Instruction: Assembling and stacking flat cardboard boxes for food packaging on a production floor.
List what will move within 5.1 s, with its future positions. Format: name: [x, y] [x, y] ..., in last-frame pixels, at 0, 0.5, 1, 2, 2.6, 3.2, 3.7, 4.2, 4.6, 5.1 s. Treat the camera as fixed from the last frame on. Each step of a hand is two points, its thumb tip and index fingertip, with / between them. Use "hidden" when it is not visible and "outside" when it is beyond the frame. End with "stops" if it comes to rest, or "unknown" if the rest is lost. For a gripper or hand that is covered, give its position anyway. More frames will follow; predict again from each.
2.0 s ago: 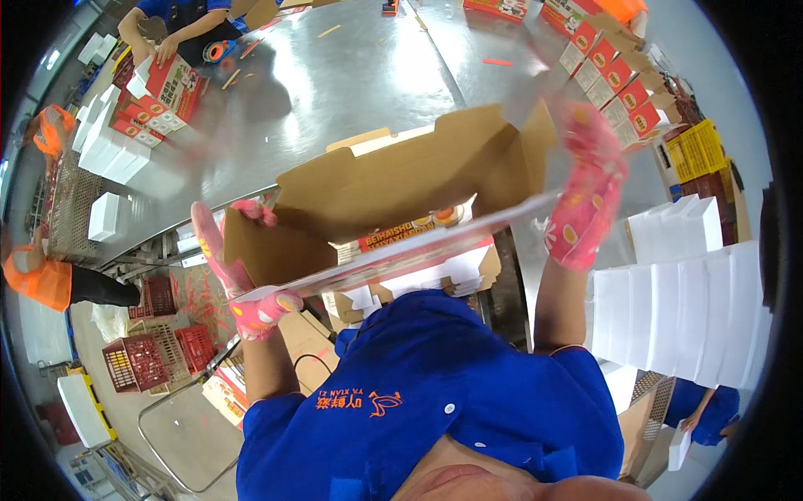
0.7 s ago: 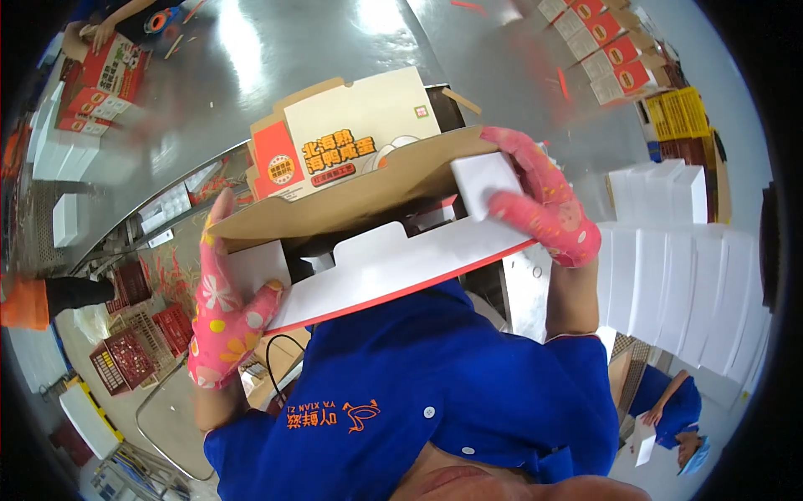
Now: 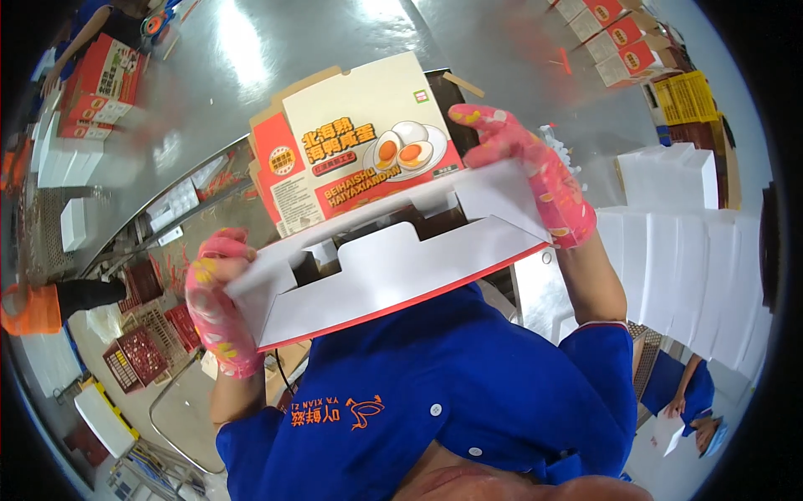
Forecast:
printed red and cream egg carton: [389, 257] [383, 246] [368, 208] [328, 27] stops
printed red and cream egg carton: [358, 148] [358, 148] [358, 148] [377, 155] [336, 165] [290, 88] [394, 145] [392, 141] [399, 125] [406, 125]
clear plastic carry handle: hidden hidden hidden hidden hidden [526, 132] [571, 125] [387, 158] [390, 153] [394, 145]
left hand: [191, 292]/[244, 266] [312, 273]/[293, 214] [195, 253]/[216, 200] [300, 99]/[298, 88] [275, 96]/[274, 96] [191, 94]/[188, 86] [316, 150]/[316, 141] [364, 183]/[361, 166] [380, 176]/[375, 153] [381, 180]/[377, 157]
right hand: [511, 168]/[476, 160] [461, 204]/[453, 147] [524, 172]/[513, 103] [434, 229]/[431, 206] [522, 173]/[525, 163] [524, 142]/[522, 137] [552, 146]/[548, 126] [411, 169]/[399, 147] [415, 181]/[397, 136] [413, 189]/[399, 153]

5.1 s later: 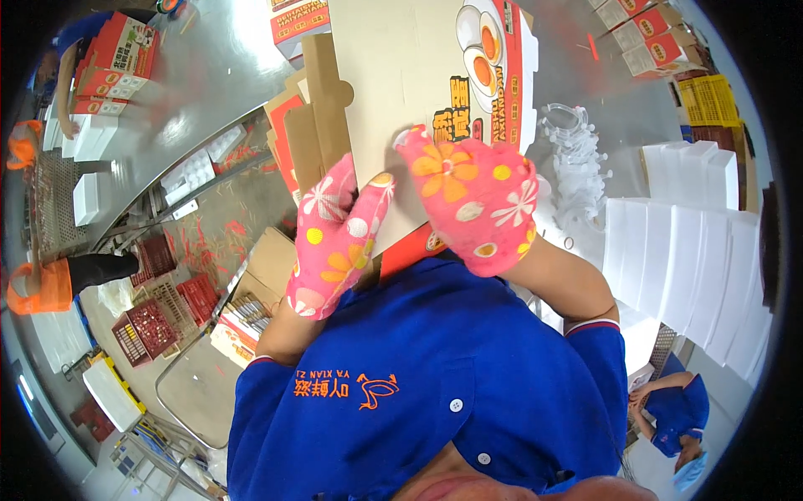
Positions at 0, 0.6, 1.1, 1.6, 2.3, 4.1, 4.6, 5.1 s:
printed red and cream egg carton: [420, 113] [433, 84] [386, 37] [466, 57] [472, 77] [419, 117] [394, 175] [361, 122]
clear plastic carry handle: [401, 139] hidden hidden [480, 125] hidden hidden hidden hidden
left hand: [385, 184]/[382, 153] [367, 208]/[367, 199] [253, 86]/[253, 70] [349, 112]/[346, 99] [400, 158]/[405, 150] [210, 131]/[289, 80] [210, 259]/[151, 132] [226, 270]/[135, 154]
right hand: [425, 198]/[407, 151] [414, 210]/[394, 187] [502, 173]/[494, 144] [482, 147]/[474, 146] [413, 143]/[393, 162] [675, 84]/[625, 12] [627, 227]/[587, 85] [365, 149]/[376, 67]

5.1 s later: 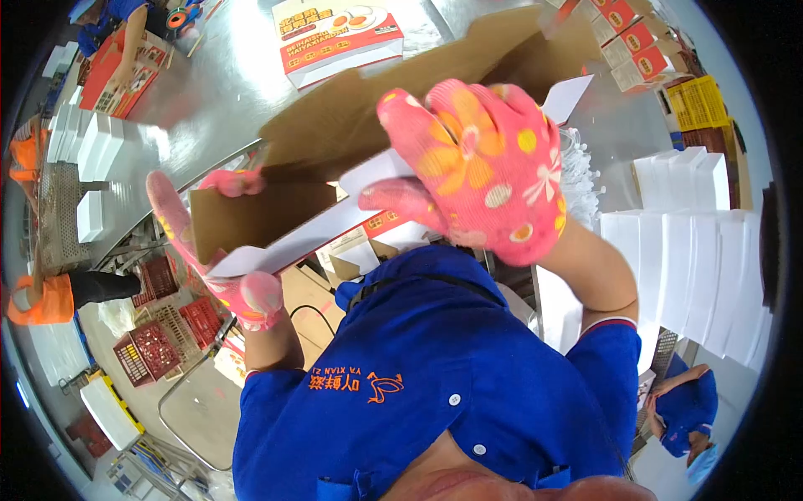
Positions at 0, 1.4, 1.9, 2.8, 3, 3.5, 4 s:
printed red and cream egg carton: [376, 157] [386, 220] [394, 214] [387, 133] [329, 10] [310, 32] [310, 32]
printed red and cream egg carton: [376, 232] [376, 232] [376, 232] [376, 232] [376, 232] [410, 153] [404, 152]
left hand: [263, 295]/[157, 175] [300, 220]/[254, 139] [339, 221]/[302, 137] [189, 117]/[224, 73] [246, 21]/[252, 9] [314, 103]/[298, 81] [324, 96]/[315, 95]
right hand: [386, 185]/[399, 111] [503, 153]/[520, 69] [496, 187]/[473, 137] [557, 124]/[569, 33] [417, 3]/outside [530, 174]/[534, 167] [624, 135]/[622, 132]

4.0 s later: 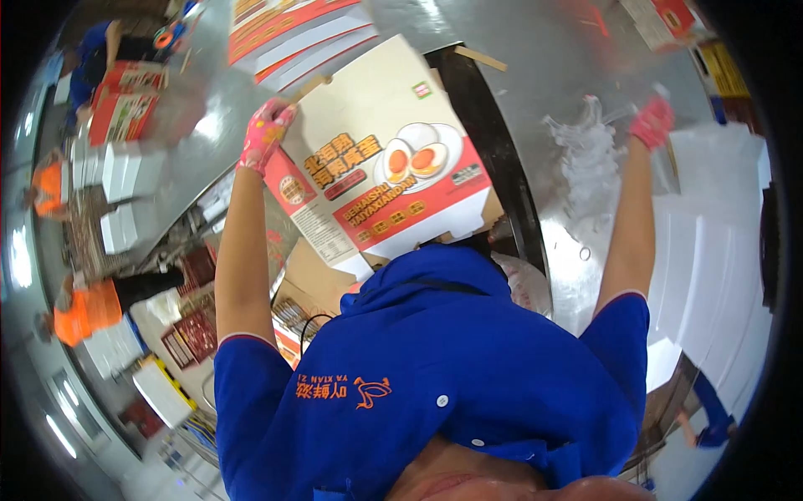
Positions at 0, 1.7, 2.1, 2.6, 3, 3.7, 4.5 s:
printed red and cream egg carton: [376, 163] [359, 152] [388, 129] [328, 131] [328, 104] [381, 120] [246, 125]
clear plastic carry handle: [646, 100] [322, 221] [314, 246] [321, 261] [328, 275] [245, 224] [204, 195]
left hand: [294, 110]/[289, 108] [308, 257]/[306, 230] [333, 265]/[331, 234] [248, 233]/[242, 212] [267, 214]/[257, 196] [320, 246]/[306, 227] [178, 199]/[180, 170]
right hand: [654, 101]/[651, 97] [360, 267]/[332, 239] [394, 286]/[354, 228] [358, 282]/[316, 259] [363, 278]/[337, 260] [304, 243]/[307, 267] [638, 73]/[628, 59]

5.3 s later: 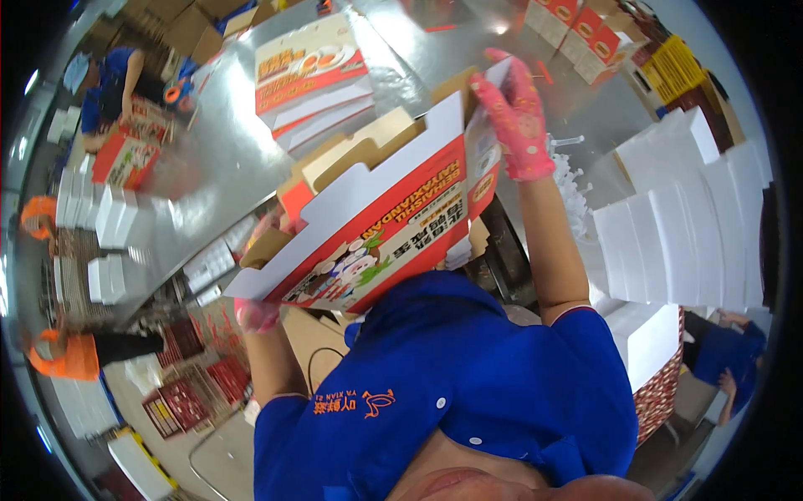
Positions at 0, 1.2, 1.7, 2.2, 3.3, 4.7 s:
printed red and cream egg carton: [376, 213] [415, 256] [411, 252] [413, 249] [345, 127] [300, 75]
printed red and cream egg carton: [339, 157] [339, 157] [339, 157] [339, 157] [339, 157] [387, 177]
left hand: [250, 316]/[277, 208] [275, 315]/[255, 239] [307, 283]/[277, 209] [267, 252]/[274, 210] [203, 168]/[182, 130] [296, 159]/[295, 162]
right hand: [469, 85]/[484, 61] [425, 257]/[436, 227] [500, 191]/[482, 155] [503, 190]/[485, 145] [474, 75]/[475, 6] [511, 175]/[514, 175]

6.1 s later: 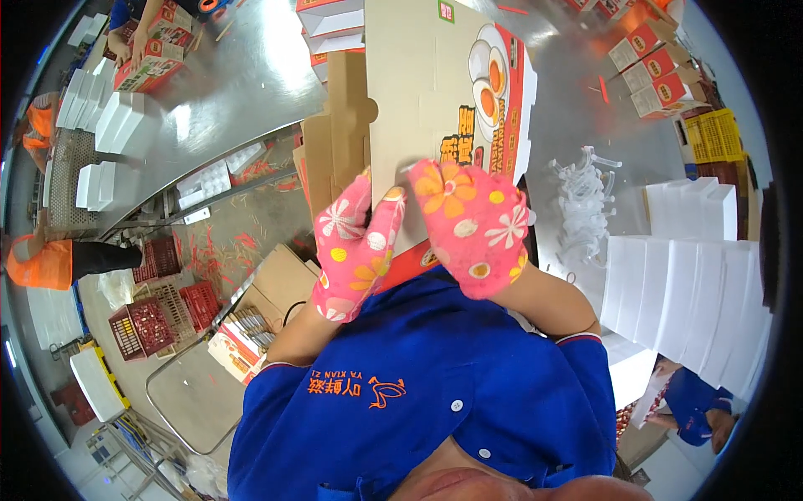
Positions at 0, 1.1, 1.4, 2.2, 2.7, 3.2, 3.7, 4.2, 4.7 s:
printed red and cream egg carton: [433, 125] [469, 128] [457, 124] [479, 117] [469, 131] [416, 106] [429, 154] [397, 140] [384, 154]
clear plastic carry handle: [406, 169] hidden hidden [444, 220] [418, 196] [372, 185] hidden hidden hidden
left hand: [395, 199]/[391, 170] [416, 220]/[416, 188] [364, 209]/[359, 189] [393, 190]/[394, 184] [400, 218]/[409, 191] [320, 177]/[320, 157] [330, 124]/[355, 125] [335, 177]/[373, 148] [254, 179]/[268, 140]
right hand: [437, 209]/[418, 169] [454, 227]/[434, 196] [424, 239]/[413, 219] [433, 231]/[435, 217] [416, 215]/[409, 218] [427, 172]/[430, 160] [526, 58]/[541, 30] [518, 41]/[530, 28] [579, 34]/outside

